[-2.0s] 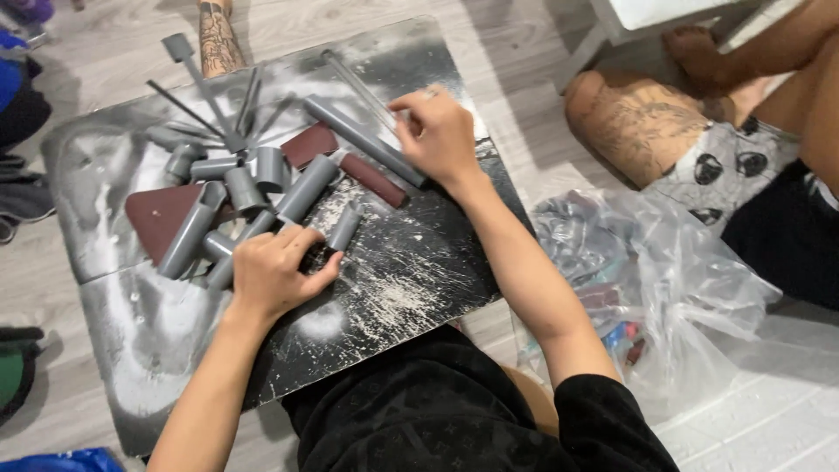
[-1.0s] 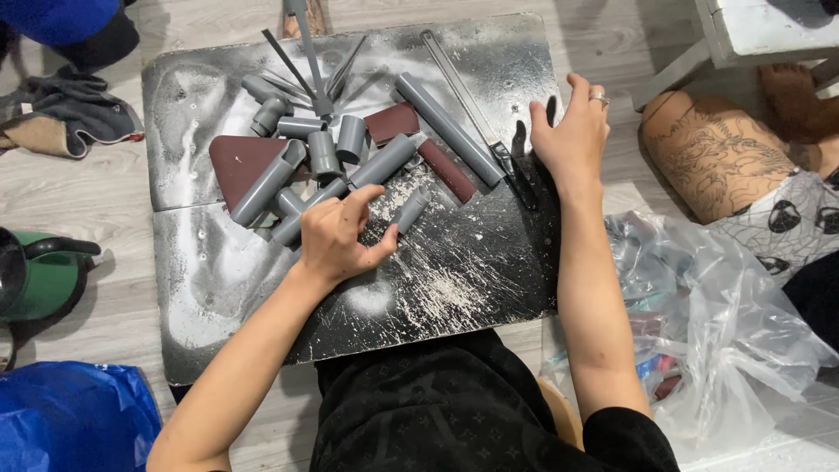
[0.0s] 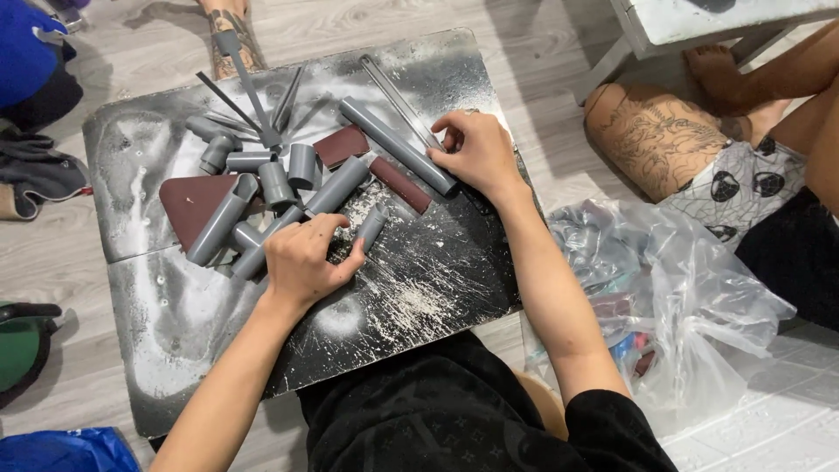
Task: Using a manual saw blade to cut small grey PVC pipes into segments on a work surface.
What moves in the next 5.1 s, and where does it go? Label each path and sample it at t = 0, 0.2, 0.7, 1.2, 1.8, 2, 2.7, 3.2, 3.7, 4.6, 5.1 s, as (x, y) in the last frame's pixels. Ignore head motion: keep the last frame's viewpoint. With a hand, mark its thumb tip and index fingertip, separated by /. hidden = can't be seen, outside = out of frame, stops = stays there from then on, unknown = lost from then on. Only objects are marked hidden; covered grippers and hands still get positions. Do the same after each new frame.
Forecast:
saw blade with black handle: (425, 132) (425, 132) (425, 132) (425, 132) (425, 132) (425, 132) (425, 132) (416, 131) (338, 189) (335, 194) (337, 197)
short grey PVC pipe with angled end: (371, 227) (371, 227) (371, 227) (371, 227) (371, 227) (371, 227) (369, 228) (341, 198) (302, 187) (307, 191) (322, 194)
left hand: (360, 233)/(341, 226) (360, 235)/(343, 227) (357, 232)/(343, 226) (354, 228)/(347, 221) (349, 217)/(348, 219) (348, 221)/(344, 228) (378, 235)/(355, 229) (343, 213)/(328, 188) (308, 198)/(284, 181) (303, 197)/(291, 182) (323, 206)/(307, 191)
right hand: (434, 154)/(436, 134) (435, 155)/(436, 131) (448, 131)/(438, 119) (461, 115)/(450, 103) (511, 92)/(505, 75) (491, 88)/(483, 93) (432, 154)/(441, 146) (433, 148)/(438, 142) (374, 200)/(363, 196) (369, 205)/(359, 202) (367, 206)/(354, 203)

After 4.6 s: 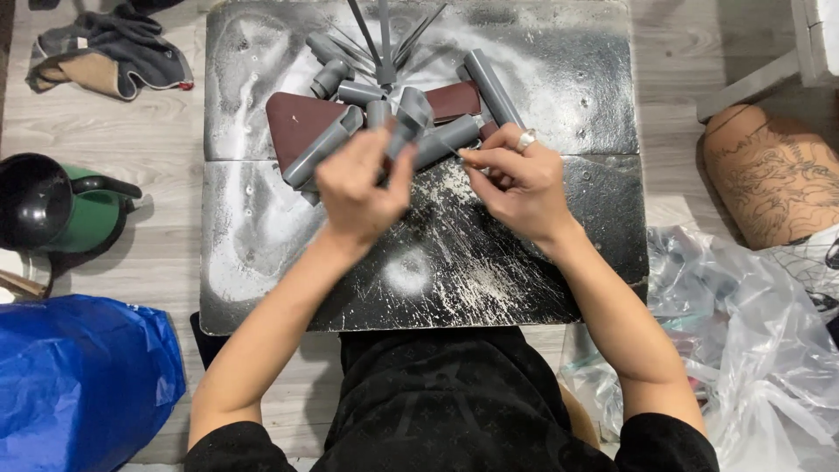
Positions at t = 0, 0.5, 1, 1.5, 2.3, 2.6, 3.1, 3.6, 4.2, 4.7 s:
saw blade with black handle: (442, 142) (442, 145) (442, 145) (436, 144) (425, 146) (416, 150) (424, 151) (430, 148) (426, 150) (435, 145)
short grey PVC pipe with angled end: (405, 132) (421, 139) (385, 116) (425, 152) (388, 149) (397, 149) (371, 133) (364, 132) (406, 148) (418, 147)
left hand: (406, 136)/(399, 118) (424, 151)/(413, 131) (408, 134)/(401, 131) (433, 157)/(420, 142) (401, 139)/(385, 125) (396, 145)/(381, 141) (383, 135)/(364, 123) (381, 134)/(363, 126) (412, 156)/(394, 136) (424, 159)/(406, 136)
right hand: (470, 163)/(462, 156) (467, 163)/(458, 156) (469, 166)/(461, 160) (466, 161)/(455, 154) (457, 173)/(452, 159) (452, 171)/(440, 165) (456, 168)/(447, 165) (459, 168)/(450, 164) (454, 165)/(442, 161) (458, 163)/(447, 157)

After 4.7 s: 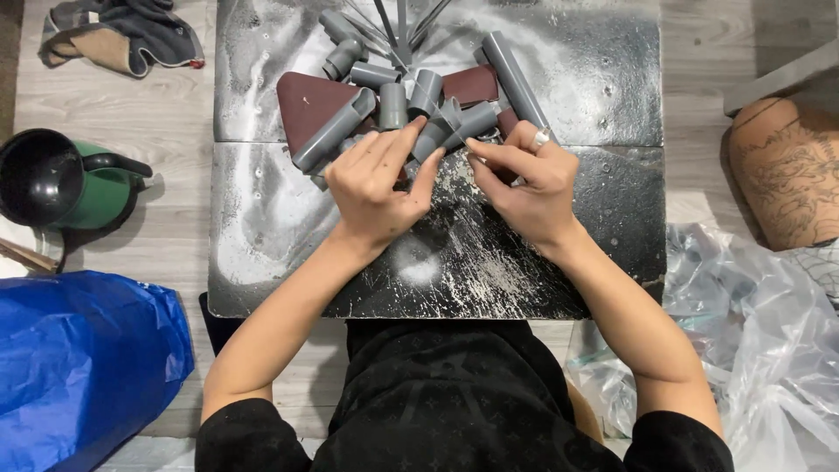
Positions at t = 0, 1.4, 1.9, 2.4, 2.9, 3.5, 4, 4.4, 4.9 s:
saw blade with black handle: (452, 130) (444, 132) (439, 124) (442, 132) (444, 137) (434, 136) (423, 127) (431, 128) (444, 122)
short grey PVC pipe with angled end: (435, 131) (404, 118) (410, 125) (426, 132) (427, 137) (414, 130) (391, 110) stops
left hand: (442, 143)/(424, 119) (412, 125)/(395, 104) (420, 128)/(401, 108) (426, 144)/(418, 119) (427, 146)/(422, 121) (421, 144)/(408, 115) (394, 126)/(376, 94) stops
right hand: (477, 149)/(466, 142) (470, 155)/(465, 149) (472, 155)/(462, 144) (472, 156)/(467, 150) (471, 158)/(467, 156) (466, 163)/(457, 154) (466, 166)/(450, 152) (471, 164)/(454, 147) (478, 158)/(464, 141)

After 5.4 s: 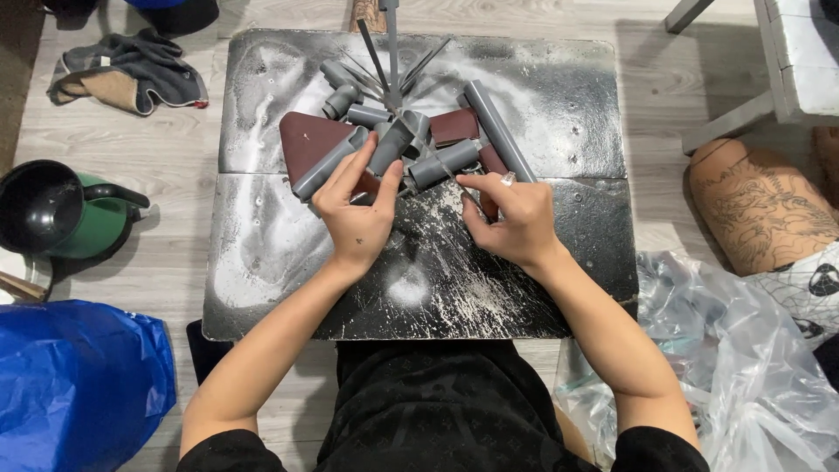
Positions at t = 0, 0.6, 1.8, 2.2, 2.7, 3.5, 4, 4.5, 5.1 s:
saw blade with black handle: (443, 164) (446, 164) (446, 160) (438, 166) (452, 148) (538, 110) (548, 137) (550, 148) (550, 148)
short grey PVC pipe with angled end: (395, 143) (396, 147) (400, 140) (402, 148) (412, 152) (467, 209) (470, 206) (464, 213) (464, 213)
left hand: (394, 161)/(371, 132) (406, 169)/(374, 170) (409, 162)/(391, 134) (414, 168)/(395, 140) (421, 178)/(403, 150) (456, 214)/(470, 191) (456, 209)/(462, 195) (447, 209)/(457, 199) (438, 191)/(440, 193)
right hand: (471, 196)/(457, 180) (467, 193)/(459, 179) (475, 187)/(467, 175) (476, 188)/(466, 177) (486, 178)/(474, 166) (531, 137)/(530, 123) (542, 149)/(543, 138) (557, 145)/(559, 138) (548, 142)/(548, 135)

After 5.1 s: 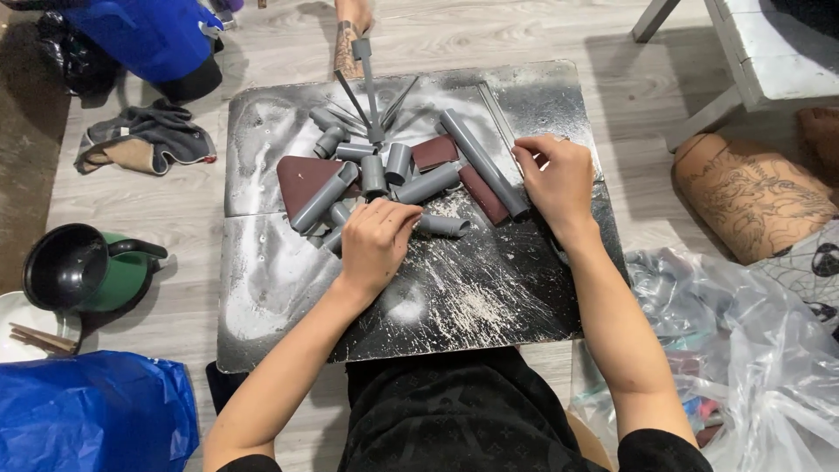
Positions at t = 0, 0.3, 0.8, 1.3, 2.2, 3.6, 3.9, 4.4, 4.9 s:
saw blade with black handle: (515, 160) (515, 160) (515, 160) (515, 160) (518, 159) (413, 188) (417, 188) stops
short grey PVC pipe with angled end: (443, 226) (443, 226) (443, 226) (443, 226) (443, 226) (383, 170) (369, 172) (385, 190) (378, 172)
left hand: (418, 208)/(420, 210) (417, 206)/(413, 211) (403, 209)/(414, 206) (416, 206)/(421, 206) (436, 236)/(436, 206) (389, 188)/(378, 178) (385, 184)/(367, 175) (395, 190)/(373, 183) (385, 187)/(367, 177)
right hand: (517, 152)/(515, 145) (517, 145)/(513, 141) (521, 150)/(516, 142) (519, 168)/(524, 151) (530, 172)/(529, 159) (458, 209)/(437, 198) stops

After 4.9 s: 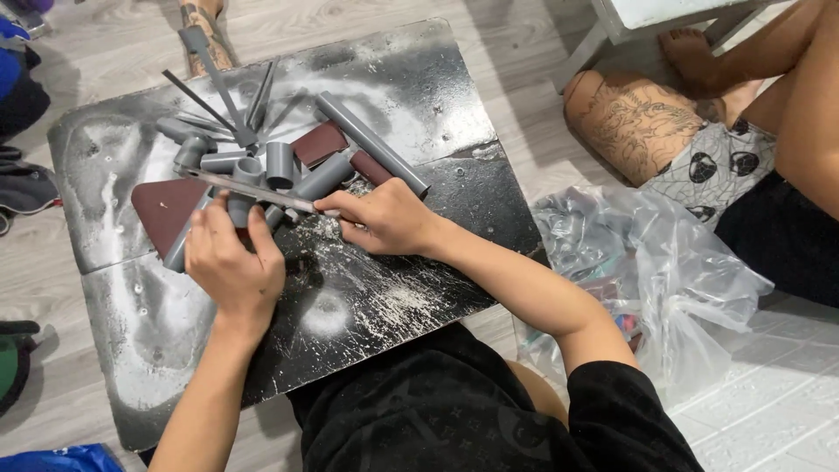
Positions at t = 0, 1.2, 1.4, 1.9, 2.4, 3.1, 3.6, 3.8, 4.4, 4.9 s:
short grey PVC pipe with angled end: (244, 191) (275, 202) (274, 201) (274, 203) (293, 211) (263, 202) (270, 207) (271, 207) (283, 216) (255, 200)
left hand: (259, 205)/(236, 198) (285, 214)/(263, 202) (284, 215)/(262, 204) (284, 218)/(262, 205) (300, 222)/(280, 209) (280, 218)/(262, 205) (287, 220)/(261, 197) (288, 219)/(263, 199) (300, 220)/(275, 201) (270, 212)/(248, 196)
right hand: (345, 209)/(322, 207) (347, 214)/(323, 207) (347, 213)/(324, 206) (342, 213)/(322, 207) (333, 209)/(321, 205) (326, 211)/(318, 203) (322, 211)/(290, 196) stops

